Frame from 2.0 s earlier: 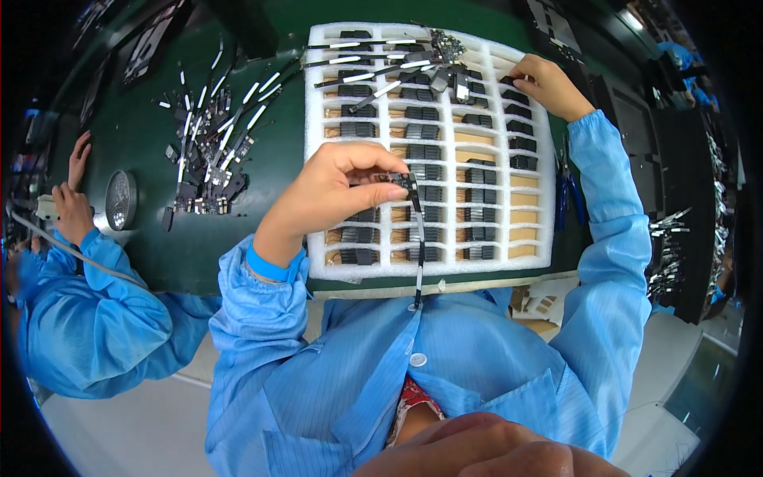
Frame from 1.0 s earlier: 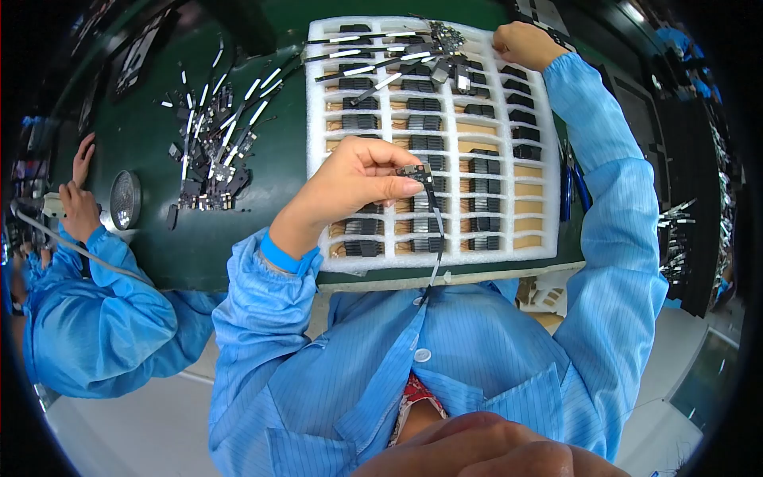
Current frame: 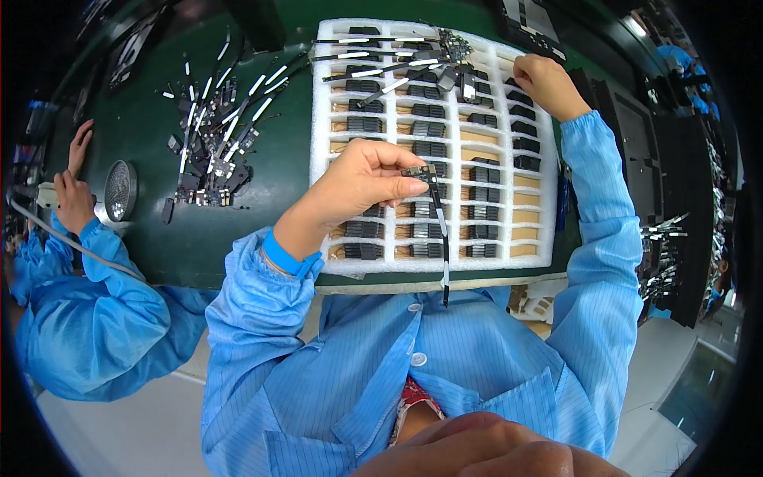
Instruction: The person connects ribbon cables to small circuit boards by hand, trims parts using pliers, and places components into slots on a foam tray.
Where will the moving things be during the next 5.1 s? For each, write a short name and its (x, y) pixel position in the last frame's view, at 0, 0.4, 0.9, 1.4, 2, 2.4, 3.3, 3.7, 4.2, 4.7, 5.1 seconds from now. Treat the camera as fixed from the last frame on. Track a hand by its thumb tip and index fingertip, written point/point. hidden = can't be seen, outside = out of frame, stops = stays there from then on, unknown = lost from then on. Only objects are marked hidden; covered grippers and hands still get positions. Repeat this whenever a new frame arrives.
small circuit board with black-and-white ribbon cable: (439, 210) (440, 204) (439, 199) (433, 201) (433, 201) (433, 187) (433, 189) (426, 195) (423, 198) stops
small black module with thin wires: (515, 83) (515, 83) (515, 83) (517, 83) (521, 65) (507, 84) (459, 146) (457, 150) (456, 152) stops
left hand: (422, 187)/(427, 171) (420, 176)/(425, 160) (410, 161)/(425, 153) (412, 162)/(417, 158) (412, 163)/(417, 157) (403, 145)/(408, 139) (405, 145)/(409, 143) (409, 152)/(410, 146) stops
right hand: (523, 76)/(521, 70) (521, 84)/(517, 76) (521, 85)/(517, 78) (520, 82)/(521, 76) (523, 69)/(525, 61) (453, 129)/(445, 128) (435, 152)/(433, 147) (433, 158)/(433, 154) (433, 160)/(433, 156) (433, 163)/(438, 158) (429, 162)/(432, 154)

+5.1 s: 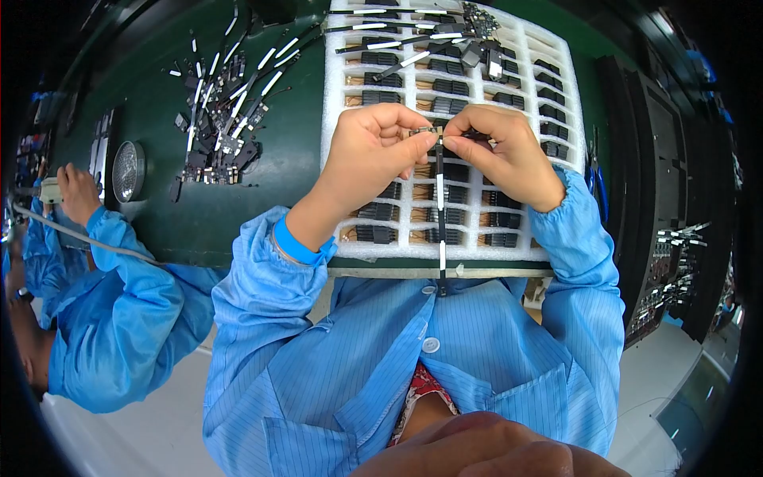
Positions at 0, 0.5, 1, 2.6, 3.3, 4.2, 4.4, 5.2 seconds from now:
small circuit board with black-and-white ribbon cable: (440, 185) (450, 180) (445, 182) (447, 34) (445, 34) outside (588, 5) hidden
small black module with thin wires: (477, 136) (486, 135) (482, 140) (506, 29) (487, 27) hidden hidden hidden
right hand: (452, 144)/(456, 135) (458, 140)/(458, 133) (453, 142)/(457, 137) (504, 37)/(488, 22) (491, 37)/(478, 15) (574, 5)/outside (616, 22)/(611, 15) (636, 40)/(642, 40)

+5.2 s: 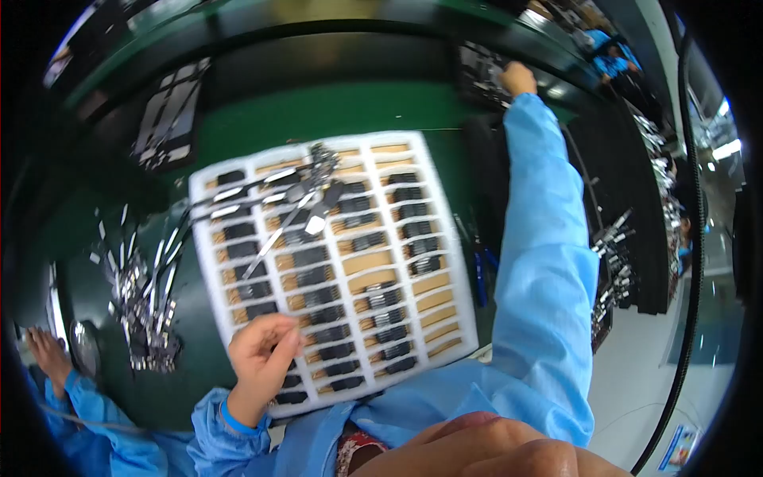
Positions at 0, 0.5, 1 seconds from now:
right hand: (501, 75)/(508, 70) (312, 227)/(256, 186) (304, 202)/(296, 185)

